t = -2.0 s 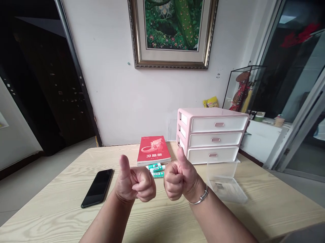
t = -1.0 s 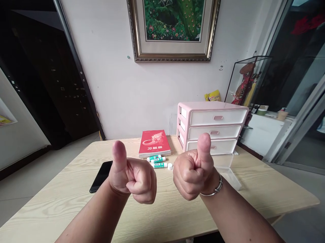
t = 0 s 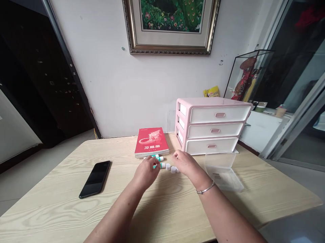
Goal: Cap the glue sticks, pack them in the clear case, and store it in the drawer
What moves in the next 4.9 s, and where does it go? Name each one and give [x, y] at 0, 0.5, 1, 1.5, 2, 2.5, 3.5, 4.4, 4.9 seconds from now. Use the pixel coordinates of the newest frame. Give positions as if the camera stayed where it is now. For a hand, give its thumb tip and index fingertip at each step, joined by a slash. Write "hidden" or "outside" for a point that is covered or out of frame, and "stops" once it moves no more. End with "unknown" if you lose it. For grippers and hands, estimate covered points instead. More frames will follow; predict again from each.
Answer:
white glue stick cap: [178, 169] [178, 167] [174, 158] [169, 161] [167, 163] [165, 164] [166, 170] stops
left hand: [159, 164]/[159, 165] [159, 171]/[161, 163] [160, 168]/[160, 164] [164, 170]/[165, 167] [164, 171]/[166, 168] [164, 172]/[165, 168] [163, 177]/[165, 174] stops
right hand: [174, 155]/[175, 159] [179, 169]/[178, 168] [175, 158]/[174, 160] [171, 162]/[168, 159] [169, 163]/[165, 160] [168, 163]/[163, 159] [166, 164]/[170, 173] [163, 164]/[165, 171] [167, 161]/[166, 170]

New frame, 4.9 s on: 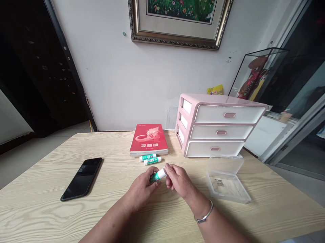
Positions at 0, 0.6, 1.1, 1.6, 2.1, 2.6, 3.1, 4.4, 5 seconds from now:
green and white glue stick: [156, 177] [142, 178] [145, 178] [162, 178] [226, 177] [218, 181] stops
green and white glue stick: [153, 161] [153, 161] [153, 161] [153, 161] [153, 161] [153, 161] [155, 160] [159, 172] [159, 177]
white glue stick cap: [162, 173] [144, 171] [147, 171] [175, 173] [241, 182] [229, 184] stops
left hand: [159, 181]/[160, 176] [145, 163]/[145, 181] [148, 165]/[147, 183] [154, 169]/[161, 165] [156, 170]/[159, 169] [157, 173]/[157, 176] [149, 170]/[151, 158] [160, 177]/[161, 177] [162, 179]/[163, 182]
right hand: [166, 164]/[164, 174] [169, 162]/[164, 170] [166, 165]/[163, 169] [167, 176]/[168, 171] [232, 184]/[232, 178] [227, 183]/[222, 181] [175, 175]/[173, 170] [171, 166]/[169, 163] [169, 174]/[164, 168]

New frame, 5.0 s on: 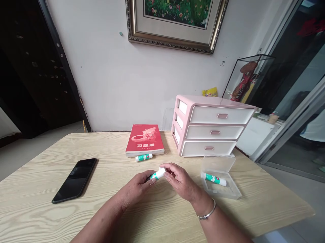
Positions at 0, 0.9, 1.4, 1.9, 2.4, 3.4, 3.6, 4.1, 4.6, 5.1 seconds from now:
green and white glue stick: [155, 176] [155, 178] [157, 176] [155, 177] [158, 176] [140, 181] [139, 181] [155, 183] [209, 172] [218, 186]
white glue stick cap: [161, 173] [161, 176] [162, 174] [161, 175] [162, 174] [141, 173] [141, 172] [162, 175] [223, 173] [230, 187]
left hand: [158, 178]/[159, 181] [158, 180]/[155, 188] [155, 180]/[158, 177] [156, 180]/[158, 180] [156, 181]/[159, 178] [143, 167]/[141, 182] [142, 165]/[141, 181] [158, 173]/[163, 180] [157, 175]/[160, 172] [158, 177]/[160, 179]
right hand: [165, 173]/[160, 167] [162, 175]/[159, 174] [161, 168]/[161, 174] [162, 174]/[159, 171] [162, 167]/[162, 174] [168, 164]/[163, 169] [168, 164]/[163, 169] [157, 180]/[157, 176] [217, 171]/[217, 169] [227, 192]/[222, 184]

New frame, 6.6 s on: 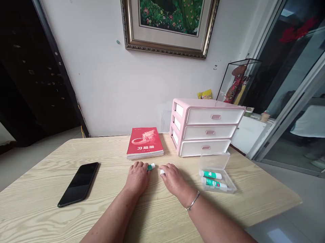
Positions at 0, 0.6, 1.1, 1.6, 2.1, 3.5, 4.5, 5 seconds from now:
green and white glue stick: [150, 167] [154, 172] [155, 175] [156, 177] [155, 176] [143, 178] [154, 185] [175, 196]
white glue stick cap: [162, 172] [165, 165] [161, 171] [162, 174] [160, 173] [145, 173] [157, 173] [181, 195]
clear plastic case: [216, 178] [216, 178] [216, 178] [216, 178] [216, 178] [216, 178] [187, 187] [178, 191]
left hand: [149, 170]/[149, 167] [158, 173]/[157, 179] [159, 176]/[157, 185] [161, 180]/[159, 183] [159, 178]/[157, 184] [146, 166]/[143, 184] [156, 180]/[161, 179] [175, 200]/[180, 197]
right hand: [163, 174]/[159, 168] [167, 163]/[163, 159] [164, 171]/[160, 165] [161, 174]/[162, 173] [162, 174]/[158, 169] [180, 174]/[175, 176] [202, 187]/[201, 194] [186, 188]/[182, 188]

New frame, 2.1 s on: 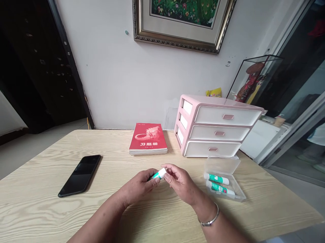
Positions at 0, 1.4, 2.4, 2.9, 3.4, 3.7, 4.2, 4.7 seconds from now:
green and white glue stick: [157, 175] [145, 177] [154, 184] [176, 199] [178, 197] [177, 197] [177, 204] [176, 203]
white glue stick cap: [162, 173] [147, 172] [159, 173] [183, 199] [184, 197] [184, 196] [186, 204] [188, 203]
clear plastic case: [224, 184] [224, 184] [189, 189] [180, 194] [182, 194] [182, 194] [181, 196] [179, 196]
left hand: [161, 179]/[159, 184] [148, 164]/[144, 183] [159, 180]/[164, 179] [178, 205]/[182, 201] [179, 203]/[181, 201] [178, 204]/[182, 197] [172, 202]/[181, 202] [165, 199]/[164, 177]
right hand: [164, 174]/[161, 168] [185, 177]/[178, 178] [207, 192]/[205, 199] [189, 191]/[185, 190] [191, 192]/[186, 189] [191, 192]/[186, 190] [192, 193]/[187, 189] [195, 189]/[191, 183]

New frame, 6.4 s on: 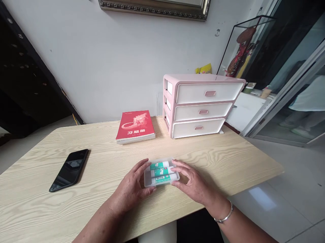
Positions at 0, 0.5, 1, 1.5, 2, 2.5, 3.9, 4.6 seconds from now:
clear plastic case: [161, 173] [160, 173] [161, 175] [160, 174] hidden hidden [204, 136] hidden
white drawer with pink handle: [199, 128] [199, 128] [199, 128] [198, 129] [197, 129] [210, 144] [213, 148] [202, 133]
right hand: [173, 181]/[170, 171] [173, 181]/[167, 173] [179, 169]/[175, 162] [197, 126]/[195, 130] [196, 126]/[193, 129] [208, 141]/[207, 145] [211, 145]/[209, 148] [199, 128]/[198, 134]

